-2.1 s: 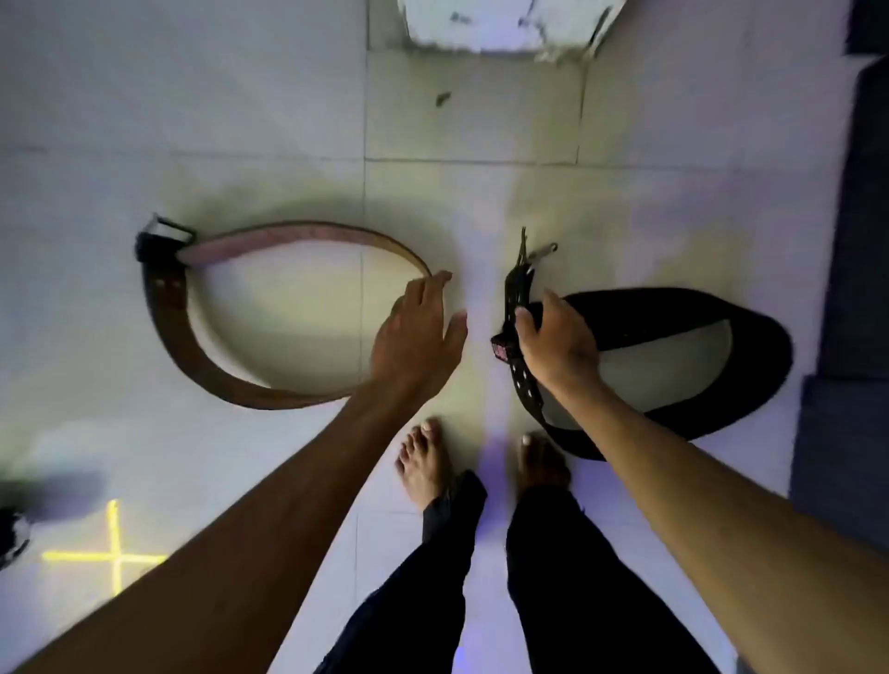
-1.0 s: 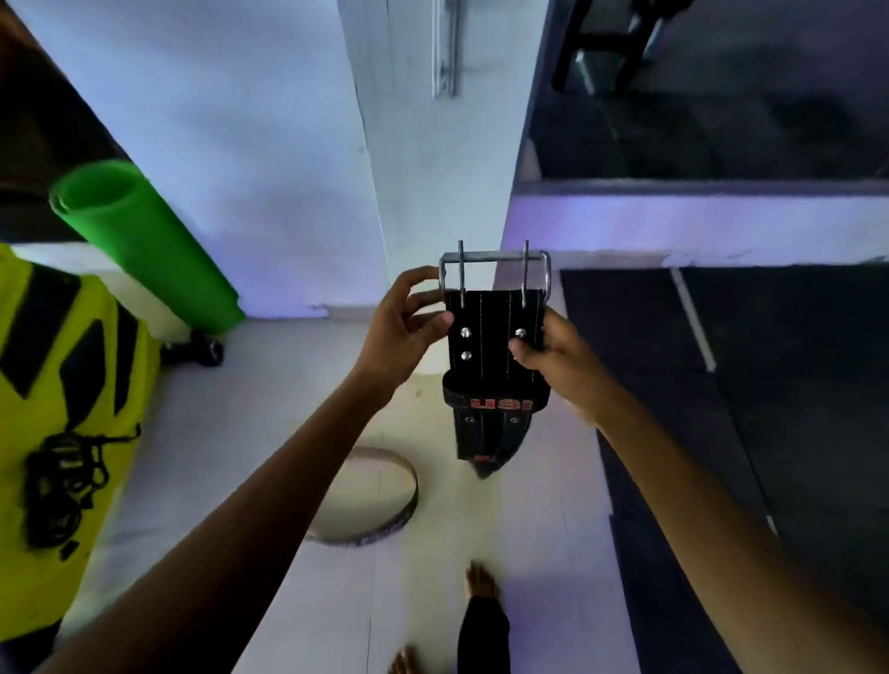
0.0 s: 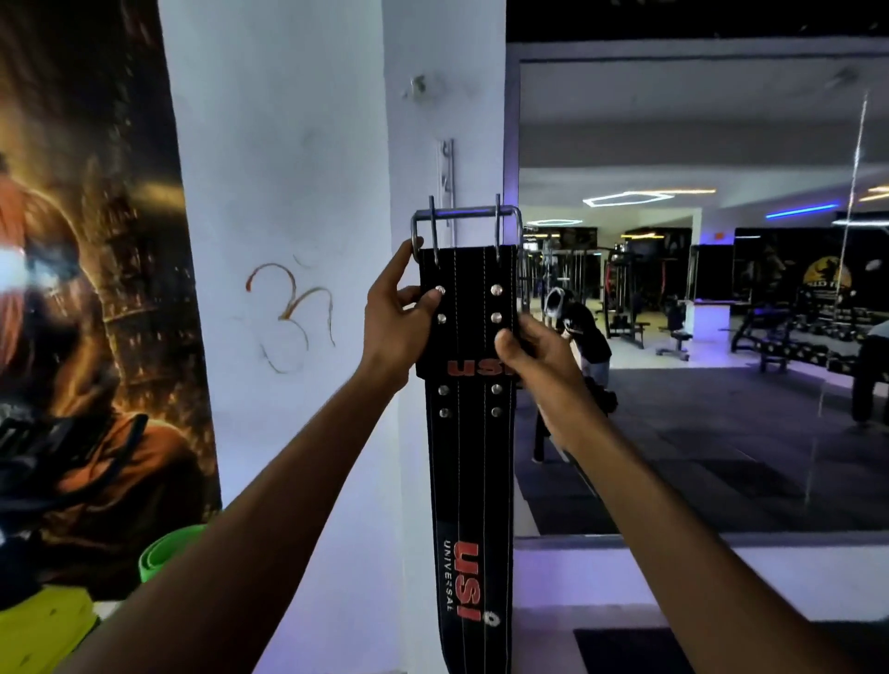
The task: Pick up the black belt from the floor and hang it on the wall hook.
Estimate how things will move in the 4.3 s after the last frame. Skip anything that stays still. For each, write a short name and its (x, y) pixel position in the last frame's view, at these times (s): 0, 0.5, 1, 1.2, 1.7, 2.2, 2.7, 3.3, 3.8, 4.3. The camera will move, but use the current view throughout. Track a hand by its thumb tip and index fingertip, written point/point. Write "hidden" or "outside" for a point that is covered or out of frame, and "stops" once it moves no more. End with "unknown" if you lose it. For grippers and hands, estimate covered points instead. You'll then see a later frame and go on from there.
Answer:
black USI weightlifting belt: (469, 452) (460, 431) (455, 420) (447, 419) (446, 415) (457, 421) (463, 425) (468, 434) (467, 456) (466, 463)
left hand: (434, 292)/(412, 238) (422, 239)/(410, 193) (413, 224)/(403, 179) (405, 228)/(393, 184) (409, 238)/(398, 195) (425, 331)/(433, 321) (453, 507)/(454, 502) (456, 477)/(459, 488) (428, 258)/(413, 233) (432, 290)/(438, 279)
right hand: (493, 333)/(487, 316) (466, 477)/(475, 472) (455, 429)/(462, 420) (450, 555)/(465, 551) (480, 218)/(495, 205) (470, 225)/(481, 207) (488, 223)/(500, 205) (485, 233)/(497, 212) (483, 259)/(513, 231) (489, 285)/(488, 267)

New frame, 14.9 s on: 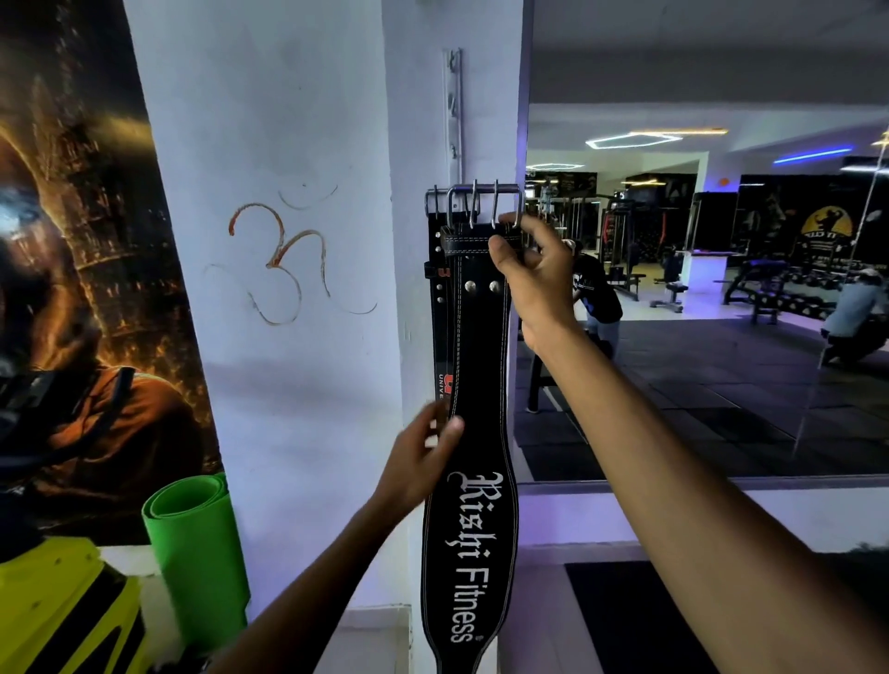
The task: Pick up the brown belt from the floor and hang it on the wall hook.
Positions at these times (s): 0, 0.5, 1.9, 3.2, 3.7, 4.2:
brown and black Rishi Fitness belt: (475, 466) (469, 477) (492, 356) (455, 250) stops
left hand: (460, 421)/(463, 408) (452, 258)/(430, 226) (481, 196)/(460, 159) (447, 125)/(443, 123) (449, 118)/(447, 128) (445, 125)/(443, 132)
right hand: (487, 243)/(498, 220) (487, 252)/(519, 239) (496, 187)/(501, 168) (457, 113)/(461, 112) (457, 113)/(470, 105) (457, 116)/(461, 129)

